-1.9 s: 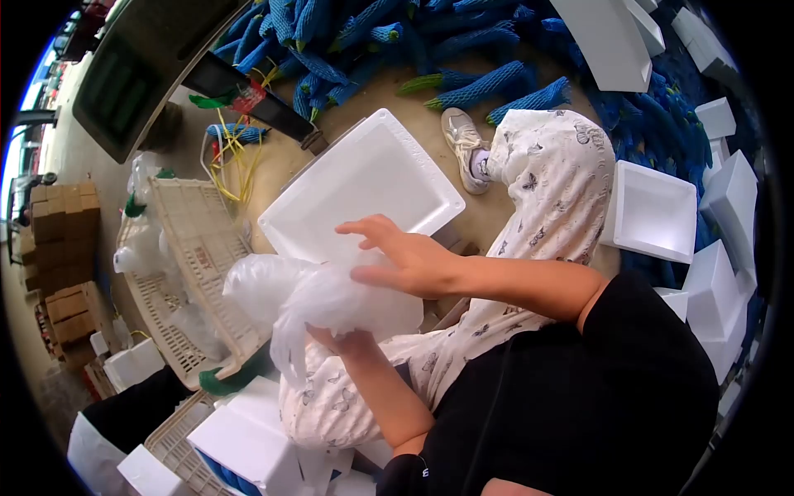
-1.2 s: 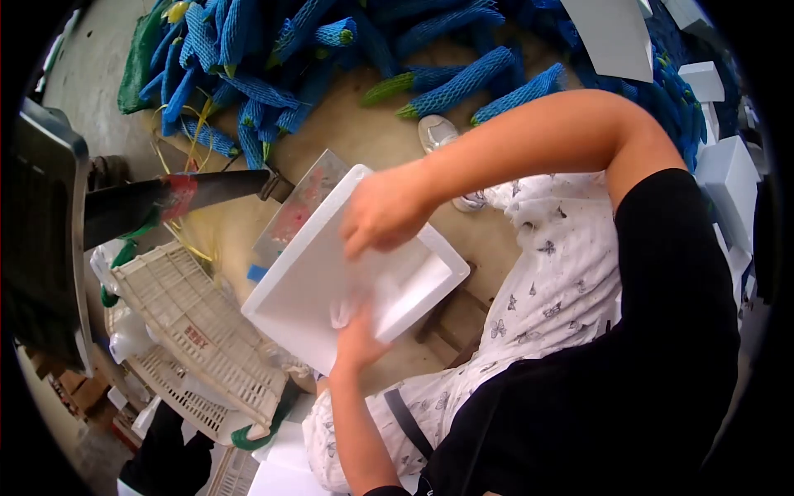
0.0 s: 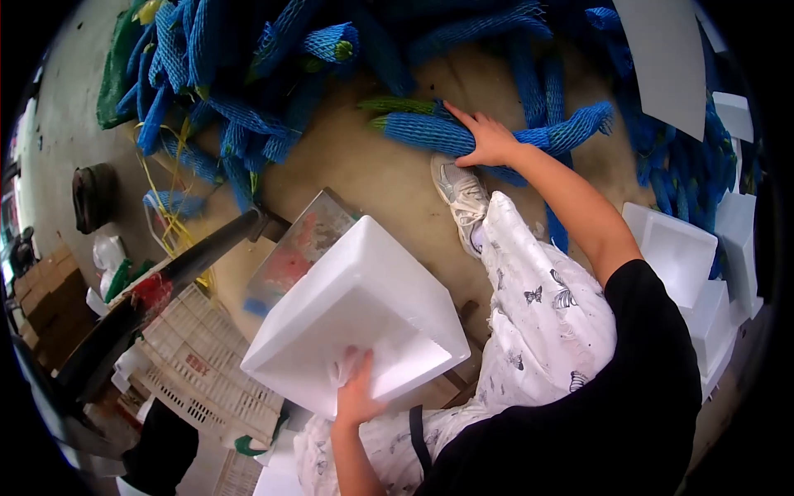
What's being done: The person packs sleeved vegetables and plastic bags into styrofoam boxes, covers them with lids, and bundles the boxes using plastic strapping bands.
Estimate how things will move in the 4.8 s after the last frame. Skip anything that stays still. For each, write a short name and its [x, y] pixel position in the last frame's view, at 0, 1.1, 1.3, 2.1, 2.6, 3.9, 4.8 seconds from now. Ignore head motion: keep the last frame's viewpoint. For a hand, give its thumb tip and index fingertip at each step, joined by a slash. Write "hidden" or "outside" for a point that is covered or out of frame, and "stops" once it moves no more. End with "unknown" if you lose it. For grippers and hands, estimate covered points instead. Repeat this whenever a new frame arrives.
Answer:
translucent plastic bag: [362, 360] [342, 400] [334, 412] [334, 412] [334, 412] [339, 385] [343, 370]
gourd in blue net sleeve: [440, 135] [340, 353] [342, 359] [330, 333] [343, 325] [338, 327] [340, 333]
gourd in blue net sleeve: [428, 109] [321, 315] [333, 312] stops
left hand: [385, 397]/[367, 353] [388, 389]/[363, 348] [327, 370]/[311, 352] [303, 315]/[295, 310] [327, 335]/[309, 321] [390, 338]/[373, 327] [394, 334]/[378, 307]
right hand: [462, 167]/[447, 105] [360, 333]/[305, 329] [403, 353]/[378, 327] [360, 339]/[345, 312] [388, 323]/[373, 291] [412, 317]/[395, 294] [313, 346]/[308, 341]

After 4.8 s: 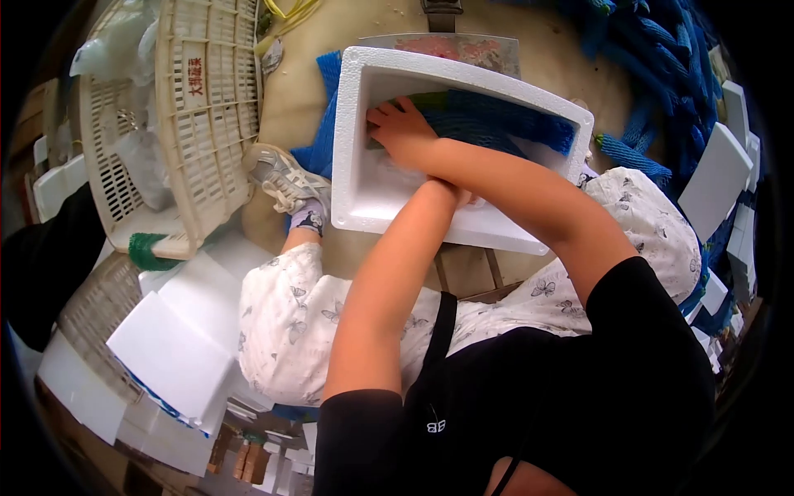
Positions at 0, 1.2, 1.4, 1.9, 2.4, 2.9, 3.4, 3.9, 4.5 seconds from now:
translucent plastic bag: [416, 184] [482, 182] [485, 174] [456, 163] [457, 161] [557, 200] [453, 171] [464, 143] [492, 205]
gourd in blue net sleeve: [469, 134] [499, 134] [499, 134] [499, 134] [499, 134] [499, 134] [499, 134] [499, 134] hidden
gourd in blue net sleeve: [633, 159] [633, 159] [633, 159] [652, 168] [648, 173] [646, 115] [460, 197] [441, 196] [466, 211]
gourd in blue net sleeve: [649, 141] [649, 141] [649, 141] [649, 141] [646, 154] [697, 147] [528, 164] [560, 87] [496, 140]
left hand: [478, 188]/[480, 154] [492, 182]/[508, 162] [491, 174]/[490, 169] [474, 179]/[473, 160] [481, 163]/[479, 150] [484, 165]/[554, 109] [475, 238]/[460, 197] [485, 233]/[469, 186] [442, 239]/[458, 191]
right hand: [386, 141]/[379, 134] [713, 157]/[713, 144] [673, 163]/[673, 150] [629, 167]/[649, 174] [623, 167]/[636, 171] [663, 191]/[674, 153] [480, 205]/[479, 163] [570, 125]/[564, 82] [503, 150]/[501, 120]

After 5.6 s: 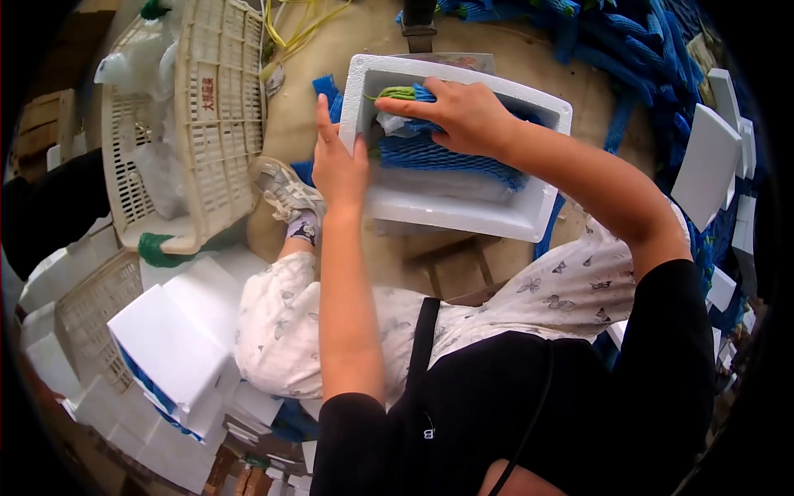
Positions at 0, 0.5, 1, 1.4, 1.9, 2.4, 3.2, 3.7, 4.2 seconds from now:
gourd in blue net sleeve: [447, 107] [447, 112] [457, 97] [466, 99] stops
gourd in blue net sleeve: [447, 156] [447, 156] [447, 156] [468, 139] [482, 125] stops
gourd in blue net sleeve: [619, 122] [619, 122] [619, 122] [619, 122] [619, 122] [610, 119] [448, 163] [477, 164] [487, 152]
left hand: [360, 136]/[323, 97] [370, 133]/[357, 93] [378, 134]/[359, 94] [423, 148]/[436, 118] [445, 145]/[486, 114] [429, 158]/[452, 141] [458, 128]/[499, 112] [438, 171]/[468, 132] [430, 172]/[463, 156]
right hand: [433, 122]/[378, 106] [417, 114]/[387, 99] [478, 112]/[447, 91] [502, 160]/[499, 136] [519, 144]/[513, 131] [601, 121]/[615, 122] [474, 191]/[474, 163] [508, 147]/[502, 139] [607, 90]/[609, 73]

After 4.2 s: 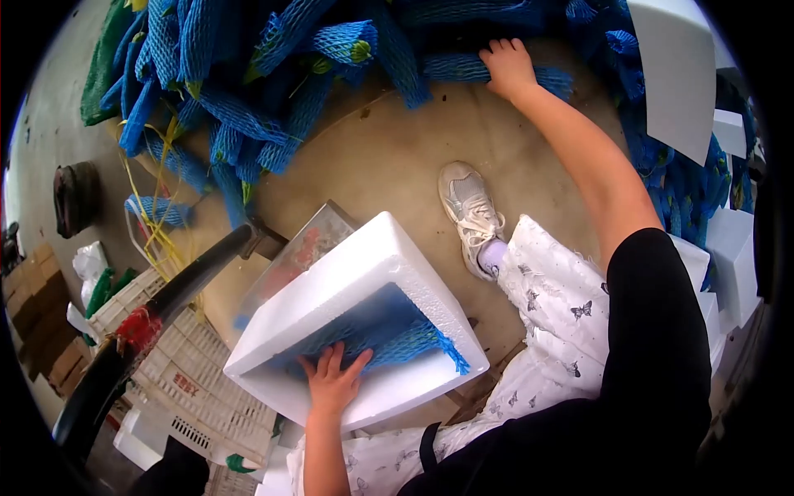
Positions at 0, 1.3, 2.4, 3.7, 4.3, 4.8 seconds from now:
gourd in blue net sleeve: [490, 71] [378, 365] [390, 361] stops
gourd in blue net sleeve: hidden hidden [366, 47] [310, 342] [346, 334] [322, 343]
gourd in blue net sleeve: hidden hidden hidden [361, 347] [377, 348] [373, 349]
gourd in blue net sleeve: hidden hidden [469, 8] [469, 8] [467, 137] [379, 446]
left hand: [355, 372]/[368, 353] [355, 372]/[360, 353] [395, 374]/[385, 339] [321, 389]/[301, 383] [361, 368]/[325, 341] [343, 391]/[308, 359]
right hand: [498, 77]/[485, 48] [411, 360]/[406, 350] [398, 72]/[418, 20] [348, 366]/[330, 341] [489, 144]/[481, 118] [436, 424]/[382, 425]

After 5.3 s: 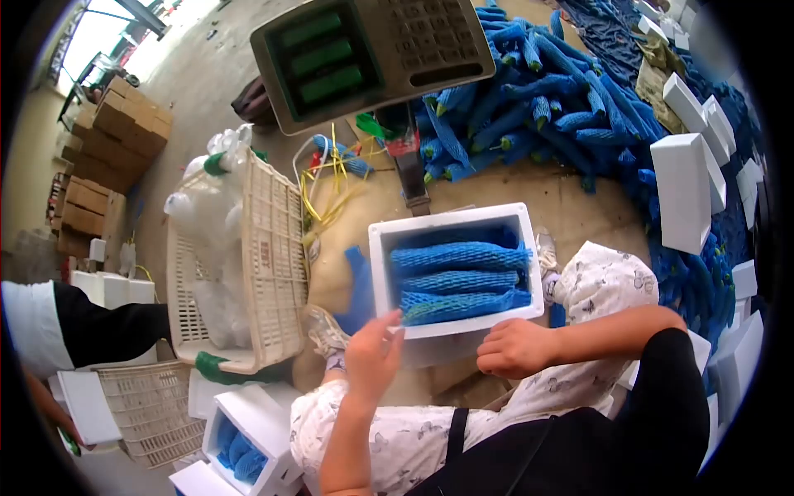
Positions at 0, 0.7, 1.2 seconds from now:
left hand: [399, 332]/[395, 312] [419, 323]/[413, 298] [431, 317]/[427, 295]
right hand: [493, 370]/[495, 364] [489, 309]/[482, 299] [469, 310]/[456, 295]

